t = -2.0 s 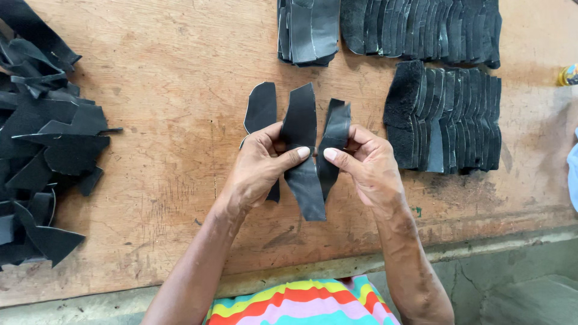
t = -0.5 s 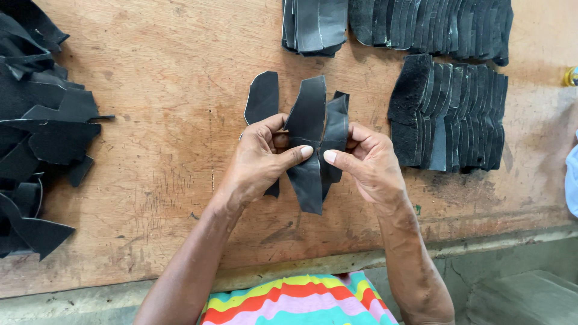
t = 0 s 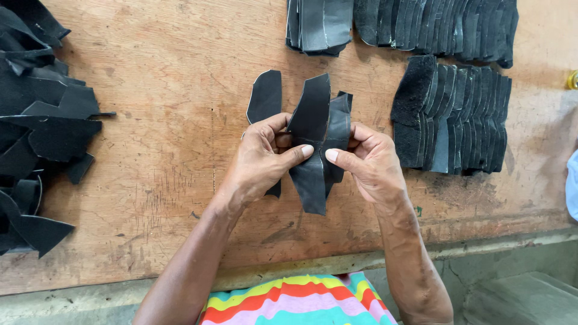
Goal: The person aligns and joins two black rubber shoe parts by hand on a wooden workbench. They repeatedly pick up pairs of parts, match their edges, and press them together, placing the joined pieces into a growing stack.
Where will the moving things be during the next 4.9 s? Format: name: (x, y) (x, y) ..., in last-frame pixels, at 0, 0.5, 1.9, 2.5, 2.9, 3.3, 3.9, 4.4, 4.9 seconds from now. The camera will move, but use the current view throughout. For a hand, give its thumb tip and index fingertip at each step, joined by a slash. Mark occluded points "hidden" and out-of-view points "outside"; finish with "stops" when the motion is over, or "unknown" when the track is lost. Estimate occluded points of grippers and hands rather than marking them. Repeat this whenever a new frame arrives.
wide black rubber shoe part: (309, 143) (309, 142) (311, 147) stops
narrow black rubber shoe part: (336, 144) (335, 144) (338, 152) (341, 158) (339, 157) (339, 158) (341, 152) stops
left hand: (312, 150)/(315, 129) (312, 150)/(313, 131) (316, 154)/(316, 134) (322, 161)/(321, 136) (320, 160)/(317, 140) stops
right hand: (330, 154)/(329, 134) (328, 155)/(327, 132) (330, 162)/(328, 141) (336, 165)/(331, 149) (333, 164)/(331, 149) (330, 166)/(327, 149) (334, 164)/(333, 147) stops

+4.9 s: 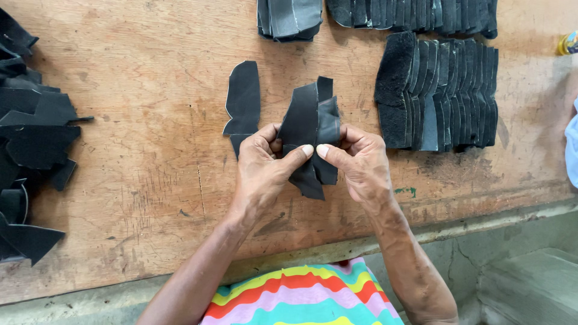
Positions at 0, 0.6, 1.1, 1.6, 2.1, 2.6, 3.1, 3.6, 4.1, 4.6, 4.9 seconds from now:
wide black rubber shoe part: (301, 140) (297, 140) (300, 142) (301, 141) (301, 140) (304, 145) (304, 144) (303, 145) (308, 157) (306, 162) (305, 162)
narrow black rubber shoe part: (328, 140) (324, 140) (327, 142) (327, 143) (327, 142) (329, 145) (330, 144) (331, 144) (334, 159) (331, 165) (330, 165)
left hand: (309, 148)/(305, 130) (309, 148)/(306, 131) (309, 148)/(307, 132) (308, 147)/(306, 133) (308, 147)/(305, 131) (311, 153)/(311, 134) (315, 150)/(315, 135) (311, 146)/(312, 134) (315, 156)/(315, 137) (315, 153)/(313, 115) (315, 154)/(313, 114)

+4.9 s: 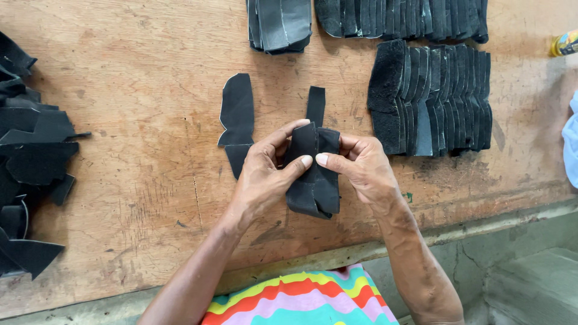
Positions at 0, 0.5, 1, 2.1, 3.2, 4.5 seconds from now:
left hand: (312, 162)/(308, 122) (311, 163)/(308, 140) (313, 161)/(309, 143) (311, 160)/(307, 143) (311, 156)/(310, 140) (311, 153)/(309, 135)

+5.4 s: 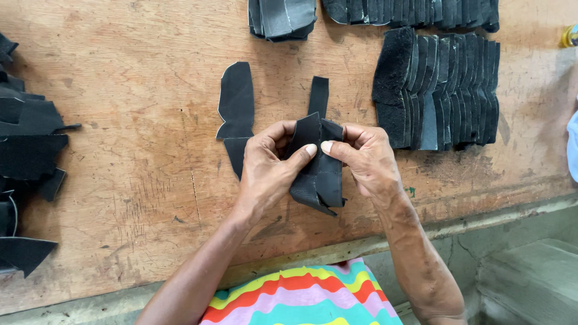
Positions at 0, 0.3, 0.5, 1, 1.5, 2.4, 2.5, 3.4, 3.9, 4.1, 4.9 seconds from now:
wide black rubber shoe part: (305, 162) (304, 167) (304, 166) (307, 167) (308, 168) (308, 169) (308, 170) (306, 173) stops
narrow black rubber shoe part: (331, 164) (329, 169) (328, 168) (332, 167) (333, 168) (335, 170) (334, 170) (332, 174) stops
left hand: (314, 148)/(313, 129) (314, 147)/(314, 132) (315, 146)/(314, 131) (316, 147)/(317, 130) (317, 146)/(318, 128) (318, 148)/(319, 130) (318, 148)/(319, 132) (319, 143)/(324, 138) stops
right hand: (327, 146)/(322, 137) (330, 145)/(325, 137) (329, 145)/(325, 137) (332, 145)/(327, 137) (332, 143)/(328, 135) (335, 143)/(334, 137) stops

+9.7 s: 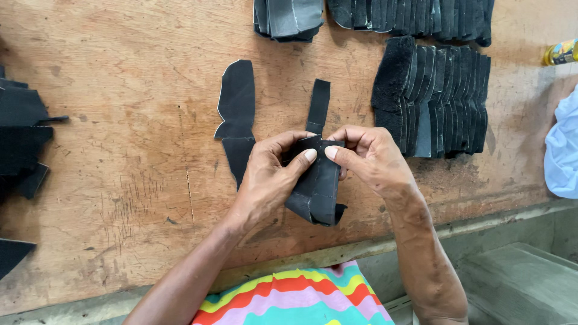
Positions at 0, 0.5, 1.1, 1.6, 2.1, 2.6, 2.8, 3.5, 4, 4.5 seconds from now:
wide black rubber shoe part: (303, 181) (306, 184) (306, 184) (307, 177) (307, 177) (288, 166) (294, 175) (334, 144) (329, 155) (333, 152)
narrow black rubber shoe part: (327, 181) (329, 185) (331, 185) (334, 178) (334, 178) (312, 161) (315, 159) (311, 145) (301, 146) (303, 149)
left hand: (314, 154)/(317, 142) (312, 153)/(315, 142) (316, 151)/(316, 144) (318, 155)/(319, 137) (313, 150)/(316, 133) (296, 135)/(286, 116) (288, 154)/(287, 111) (312, 163)/(317, 125) (310, 142)/(312, 121) (312, 141)/(315, 121)
right hand: (329, 152)/(325, 150) (324, 152)/(325, 152) (327, 146)/(327, 150) (333, 156)/(326, 148) (326, 149)/(323, 147) (311, 196)/(307, 172) (331, 184)/(324, 154) (337, 145)/(333, 117) (325, 145)/(328, 121) (332, 142)/(332, 124)

